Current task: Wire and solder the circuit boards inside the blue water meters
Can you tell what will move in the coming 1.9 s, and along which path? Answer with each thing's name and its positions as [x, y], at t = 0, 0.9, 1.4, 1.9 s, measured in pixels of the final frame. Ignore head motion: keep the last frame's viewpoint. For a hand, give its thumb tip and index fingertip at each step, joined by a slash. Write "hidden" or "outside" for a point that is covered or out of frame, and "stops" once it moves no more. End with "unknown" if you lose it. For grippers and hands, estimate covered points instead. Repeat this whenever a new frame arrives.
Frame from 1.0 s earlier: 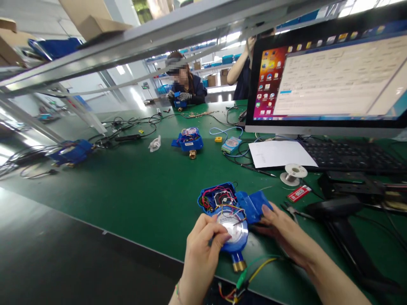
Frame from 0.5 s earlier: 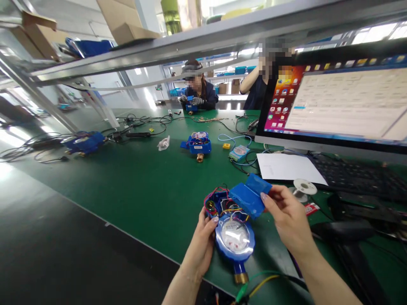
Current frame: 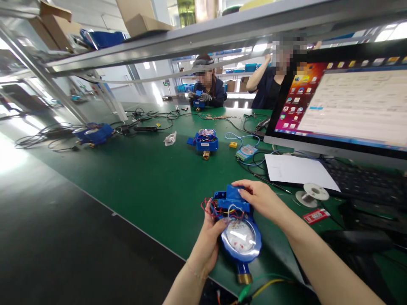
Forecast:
blue water meter with wired display module: [237, 229] [241, 230] [229, 215] [232, 210]
left hand: [230, 217]/[216, 198] [230, 214]/[224, 197] [221, 203]/[225, 198] [227, 194]/[232, 184]
right hand: [239, 191]/[231, 187] [227, 186]/[237, 192] [231, 163]/[237, 175] [250, 193]/[254, 187]

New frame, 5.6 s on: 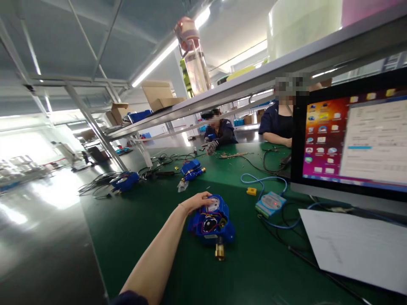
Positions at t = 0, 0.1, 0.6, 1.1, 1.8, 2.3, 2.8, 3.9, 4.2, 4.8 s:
blue water meter with wired display module: [212, 222] [211, 250] outside outside outside outside outside outside stops
left hand: [214, 200]/[214, 199] [208, 226]/[204, 225] [231, 274]/[228, 253] outside outside outside outside [244, 277]/[251, 285] [255, 291]/[261, 289] [253, 285]/[258, 294]

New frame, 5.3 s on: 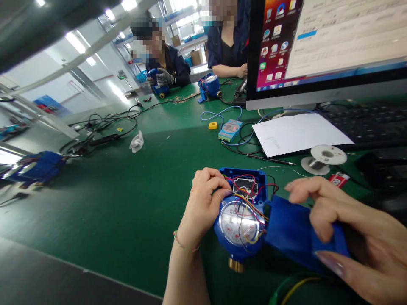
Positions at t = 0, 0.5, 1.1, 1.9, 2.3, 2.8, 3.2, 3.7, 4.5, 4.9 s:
blue water meter with wired display module: [242, 215] [242, 215] [243, 215] [243, 215] [246, 215] [258, 213] [269, 202] [270, 203] [270, 212] [239, 193]
left hand: [225, 188]/[231, 193] [226, 191]/[230, 199] [227, 194]/[231, 202] [226, 192]/[230, 198] [236, 197]/[238, 203] [268, 218]/[266, 206] [283, 218]/[287, 206] [283, 220]/[294, 210] [267, 244]/[288, 216] [199, 199]/[214, 188]
right hand: [307, 247]/[321, 244] [305, 217]/[286, 208] [318, 221]/[305, 196] [319, 220]/[296, 230] [301, 229]/[288, 231] [266, 182]/[265, 193] [283, 182]/[282, 195] [287, 185]/[286, 197] [289, 201]/[300, 215] [245, 224]/[235, 228]

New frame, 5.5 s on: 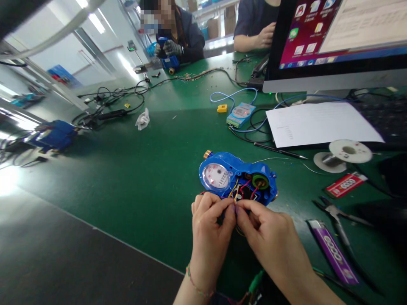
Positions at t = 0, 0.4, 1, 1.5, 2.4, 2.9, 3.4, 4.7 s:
left hand: [229, 204]/[236, 203] [232, 204]/[237, 206] [231, 204]/[235, 208] [229, 202]/[233, 205] [229, 209]/[238, 206] [235, 208]/[242, 208] [237, 211]/[245, 211] [223, 198]/[227, 192]
right hand: [241, 206]/[233, 210] [245, 205]/[239, 208] [245, 203]/[242, 208] [244, 201]/[241, 207] [244, 205]/[237, 207] [248, 207]/[239, 205] [239, 200]/[233, 200] [245, 195]/[241, 204]

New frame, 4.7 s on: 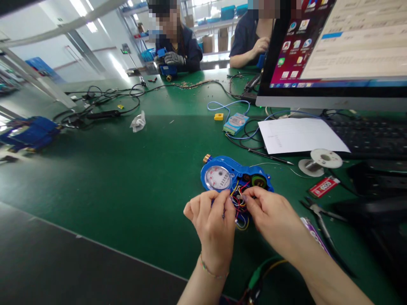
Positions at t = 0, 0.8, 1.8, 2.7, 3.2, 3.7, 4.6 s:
left hand: [226, 198]/[229, 193] [224, 191]/[228, 195] [216, 197]/[210, 190] [247, 197]/[251, 198] [246, 186]/[248, 194] [244, 185]/[249, 194] [205, 201]/[206, 202]
right hand: [245, 195]/[241, 204] [251, 183]/[240, 179] [277, 198]/[270, 197] [260, 185]/[253, 186] [257, 187]/[249, 185] [258, 185]/[251, 183] [290, 176]/[285, 173]

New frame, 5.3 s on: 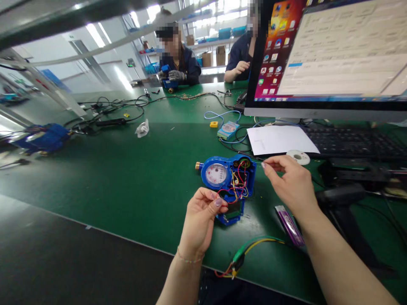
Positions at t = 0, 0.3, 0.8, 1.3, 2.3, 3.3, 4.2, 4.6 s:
blue water meter with wired display module: [229, 178] [230, 178] [237, 178] [234, 176] [244, 203] [236, 203] stops
black-handled cutting pliers: [298, 208] [298, 208] [298, 208] [298, 208] [298, 208] [298, 208] [272, 205] [255, 204]
left hand: [225, 199]/[214, 201] [221, 197]/[214, 195] [242, 202]/[228, 201] [227, 172]/[225, 158] [233, 192]/[237, 192] [229, 192]/[228, 188] [233, 184]/[234, 186] [233, 188]/[238, 187]
right hand: [264, 167]/[264, 167] [248, 221]/[245, 211] [267, 217]/[264, 205] [277, 205]/[281, 191] [300, 186]/[288, 187] [313, 239]/[298, 200] unknown

